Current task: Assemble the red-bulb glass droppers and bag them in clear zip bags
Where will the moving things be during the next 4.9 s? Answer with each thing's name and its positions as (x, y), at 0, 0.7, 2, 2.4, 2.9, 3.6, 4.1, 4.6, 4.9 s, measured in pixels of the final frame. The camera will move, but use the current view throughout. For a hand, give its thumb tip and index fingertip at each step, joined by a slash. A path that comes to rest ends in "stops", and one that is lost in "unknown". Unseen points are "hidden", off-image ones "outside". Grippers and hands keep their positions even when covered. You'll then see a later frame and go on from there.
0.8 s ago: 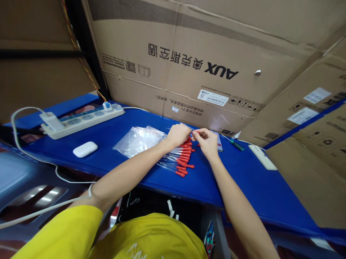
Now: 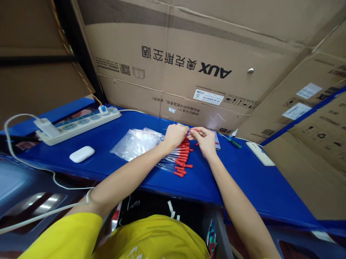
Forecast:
red rubber bulb: (191, 130) (193, 129) (191, 132) (192, 132) (197, 129) (200, 129) (200, 129) (197, 129) (185, 131)
clear glass dropper tube: hidden (186, 129) hidden hidden (190, 129) (192, 129) (191, 129) (190, 129) (178, 130)
right hand: (190, 130)/(191, 130) (193, 132)/(193, 130) (191, 133)/(191, 134) (191, 133)/(191, 133) (199, 128)/(199, 126) (199, 129)/(198, 129) (200, 128)/(198, 129) (197, 128)/(196, 129) (193, 133)/(191, 131)

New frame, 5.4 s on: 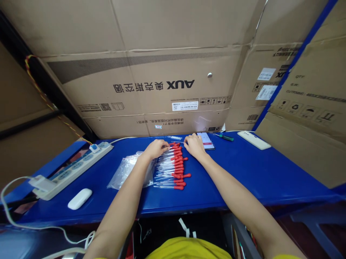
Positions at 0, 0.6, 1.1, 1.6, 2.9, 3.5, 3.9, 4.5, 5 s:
red rubber bulb: hidden hidden (193, 143) (189, 140) (183, 141) stops
left hand: (169, 148)/(170, 149) (175, 140)/(177, 134) (176, 142)/(179, 141) (179, 145)/(175, 147) (175, 145)/(175, 148) stops
right hand: (185, 142)/(185, 144) (187, 140)/(187, 141) (195, 144)/(190, 142) (190, 143)/(188, 142) (182, 144)/(181, 144) (183, 145)/(182, 145) (180, 144)/(181, 145) stops

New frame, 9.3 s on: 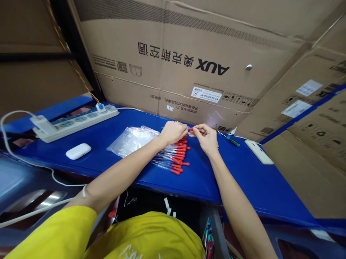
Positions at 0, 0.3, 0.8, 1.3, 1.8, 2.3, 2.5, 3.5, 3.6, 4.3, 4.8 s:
red rubber bulb: (191, 129) (191, 130) (190, 128) (191, 129) (191, 130) (188, 128) (183, 131) stops
clear glass dropper tube: (188, 129) (187, 129) (186, 128) (187, 128) (187, 129) (183, 129) (175, 130) hidden hidden hidden hidden
left hand: (187, 129)/(182, 132) (187, 130)/(182, 132) (186, 129)/(181, 132) (187, 130)/(182, 133) (187, 130)/(182, 133) (187, 132)/(183, 129) (180, 122)/(178, 125) (182, 122)/(184, 126) (182, 123)/(184, 126) (174, 130)/(178, 130) (177, 123)/(179, 123)
right hand: (193, 128)/(194, 130) (192, 129)/(193, 130) (192, 128)/(191, 127) (192, 128)/(193, 130) (192, 128)/(192, 130) (190, 129)/(189, 128) (186, 131)/(185, 130) (201, 130)/(198, 129) (200, 131)/(197, 129) (199, 136)/(195, 133) (200, 137)/(198, 136)

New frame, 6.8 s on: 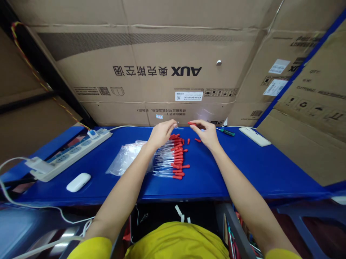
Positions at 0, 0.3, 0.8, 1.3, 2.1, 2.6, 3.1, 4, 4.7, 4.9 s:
red rubber bulb: (192, 124) (201, 118) (195, 126) (185, 137) (181, 138) (192, 127) (188, 128) (186, 130) stops
clear glass dropper tube: (176, 122) (165, 119) (165, 130) (166, 130) (166, 129) (179, 128) (182, 128) (182, 129) stops
left hand: (176, 124)/(177, 129) (167, 122)/(166, 128) (172, 142)/(166, 135) (173, 140)/(166, 135) (172, 138)/(166, 135) (179, 128)/(179, 134) (182, 129)/(182, 135) (182, 133)/(182, 136) stops
right hand: (191, 125)/(189, 124) (202, 118)/(201, 120) (195, 126)/(195, 128) (184, 139)/(182, 138) (182, 140)/(179, 140) (191, 127)/(190, 128) (186, 129)/(185, 130) (186, 131)/(185, 131) (184, 133)/(184, 132) (183, 134)/(184, 132)

